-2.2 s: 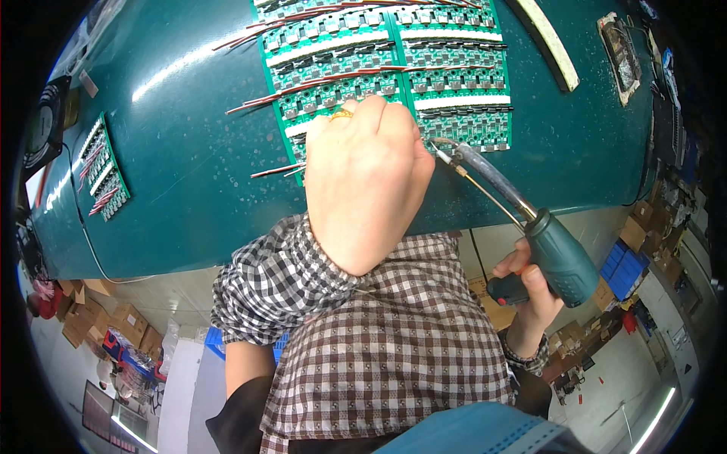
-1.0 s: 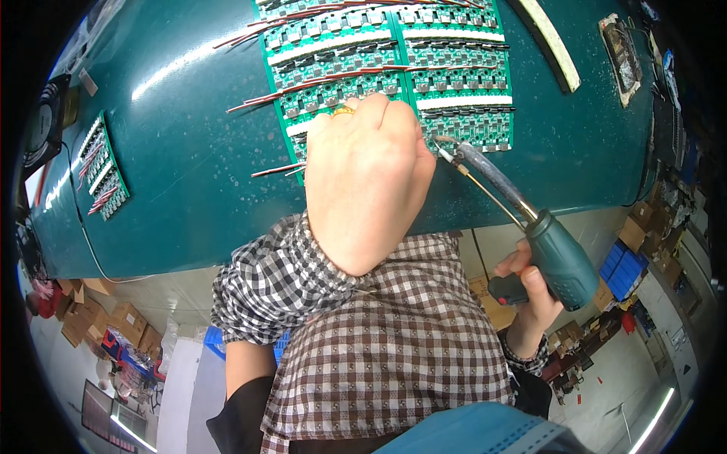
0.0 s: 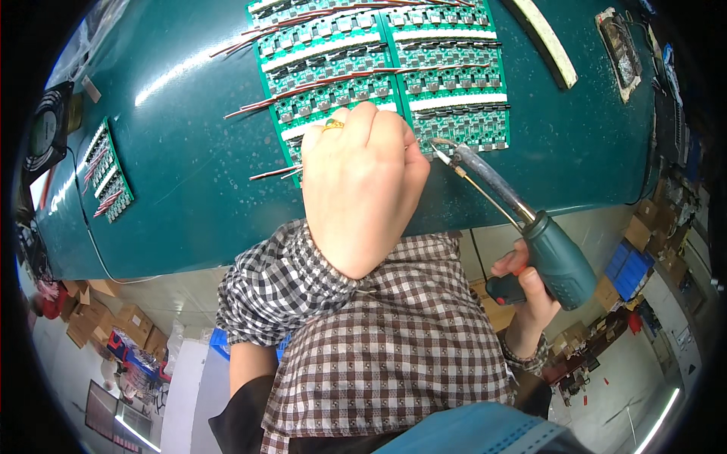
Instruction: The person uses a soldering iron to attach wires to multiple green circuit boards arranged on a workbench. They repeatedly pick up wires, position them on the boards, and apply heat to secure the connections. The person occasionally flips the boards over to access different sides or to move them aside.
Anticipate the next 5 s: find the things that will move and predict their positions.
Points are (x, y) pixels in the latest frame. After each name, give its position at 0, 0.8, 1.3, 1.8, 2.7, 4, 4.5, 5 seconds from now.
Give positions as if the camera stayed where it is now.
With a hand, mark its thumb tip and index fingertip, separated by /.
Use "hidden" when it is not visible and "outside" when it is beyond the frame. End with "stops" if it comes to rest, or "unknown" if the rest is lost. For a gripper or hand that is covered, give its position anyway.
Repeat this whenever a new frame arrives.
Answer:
green soldering gun: (544, 237) (540, 239) (536, 239) (540, 243) (547, 245) (587, 168) (590, 166) (578, 117)
right hand: (517, 274)/(519, 236) (509, 275)/(517, 239) (510, 275)/(513, 237) (510, 279)/(517, 239) (517, 282)/(523, 241) (592, 201)/(555, 168) (595, 195)/(562, 163) (586, 150)/(539, 111)

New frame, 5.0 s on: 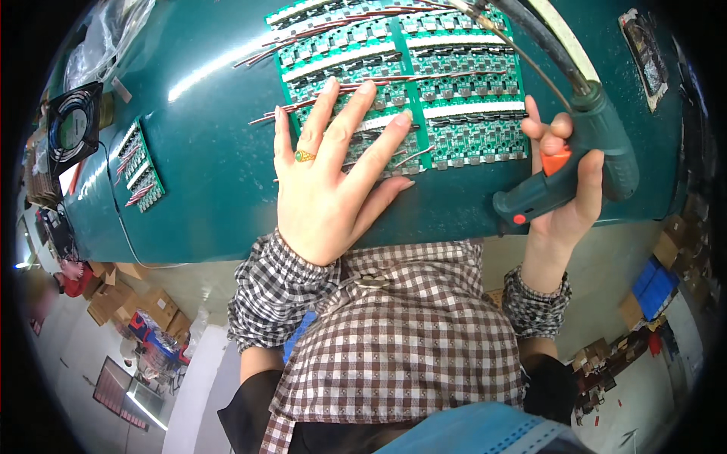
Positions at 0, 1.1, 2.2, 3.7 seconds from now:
green soldering gun: (595, 123) (626, 148) (599, 223) (558, 246)
large green circuit board panel: (410, 75) (392, 71) stops
left hand: (392, 182)/(406, 122) outside (403, 134)/(398, 128) (415, 137)/(412, 134)
right hand: (603, 157)/(557, 116) (630, 178)/(598, 152) (597, 254)/(570, 215) (525, 278)/(536, 238)

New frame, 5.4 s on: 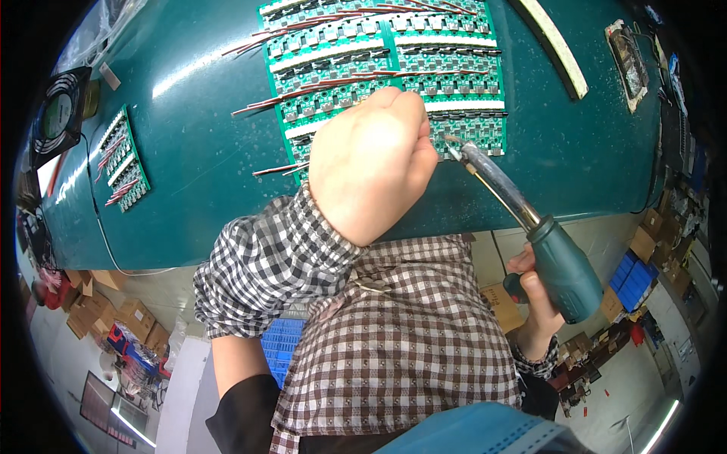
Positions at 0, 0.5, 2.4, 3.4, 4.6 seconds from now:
right hand: (507, 279)/(542, 235) (522, 276)/(527, 240) stops

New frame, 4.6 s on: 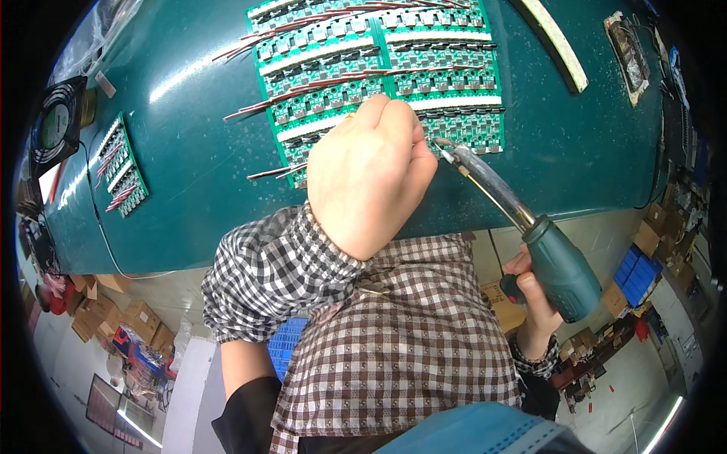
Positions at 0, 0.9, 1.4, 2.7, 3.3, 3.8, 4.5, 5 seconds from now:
green soldering gun: (545, 242) (547, 242) (542, 241) (602, 212) (616, 185) (621, 187) (619, 204) (601, 150)
short red and white wire: hidden hidden hidden hidden hidden outside (437, 71) (514, 178)
right hand: (520, 275)/(529, 238) (521, 272)/(530, 237) (505, 279)/(532, 236) (599, 240)/(569, 208) (615, 213)/(585, 186) (616, 213)/(586, 186) (613, 234)/(584, 197) (526, 179)/(562, 133)

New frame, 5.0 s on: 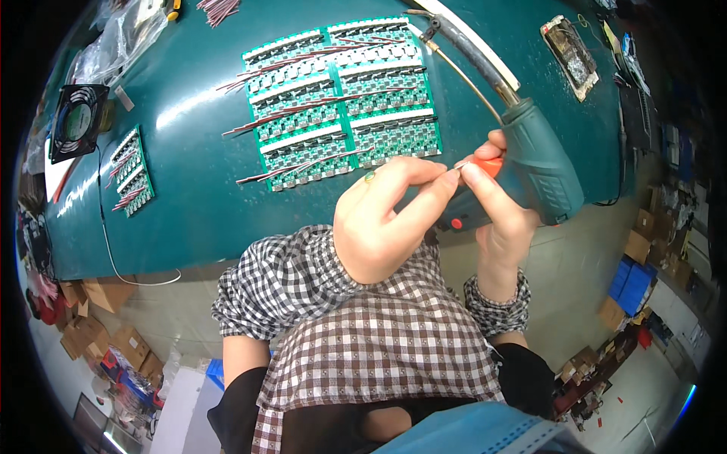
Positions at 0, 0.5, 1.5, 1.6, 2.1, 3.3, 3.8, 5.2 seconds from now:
green soldering gun: (528, 134) (523, 146) (533, 147) (532, 148) (561, 181) (543, 217) (521, 222) (511, 226)
short red and white wire: (453, 170) (448, 175) (449, 170) (448, 170) (349, 163) (378, 153) (377, 153) hidden
left hand: (429, 192)/(452, 176) (437, 183)/(436, 170) (452, 176)/(444, 169) (448, 175)/(441, 170) (372, 159)/(363, 153) (379, 148)/(375, 146) stops
right hand: (465, 170)/(493, 129) (461, 177)/(488, 140) (464, 175)/(498, 137) (462, 175)/(497, 139) (542, 202)/(528, 172) (535, 245)/(520, 211) (500, 255)/(497, 232) (486, 255)/(494, 229)

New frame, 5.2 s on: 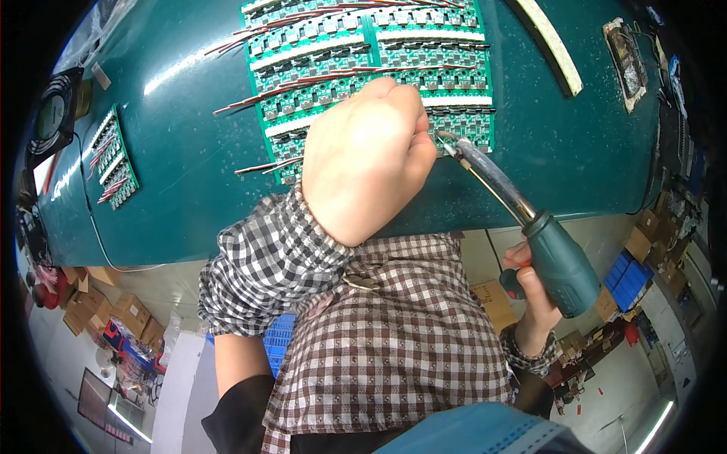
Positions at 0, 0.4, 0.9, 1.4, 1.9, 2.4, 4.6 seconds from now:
right hand: (518, 269)/(526, 235) (501, 273)/(531, 232) (505, 274)/(537, 232) (521, 271)/(529, 231) stops

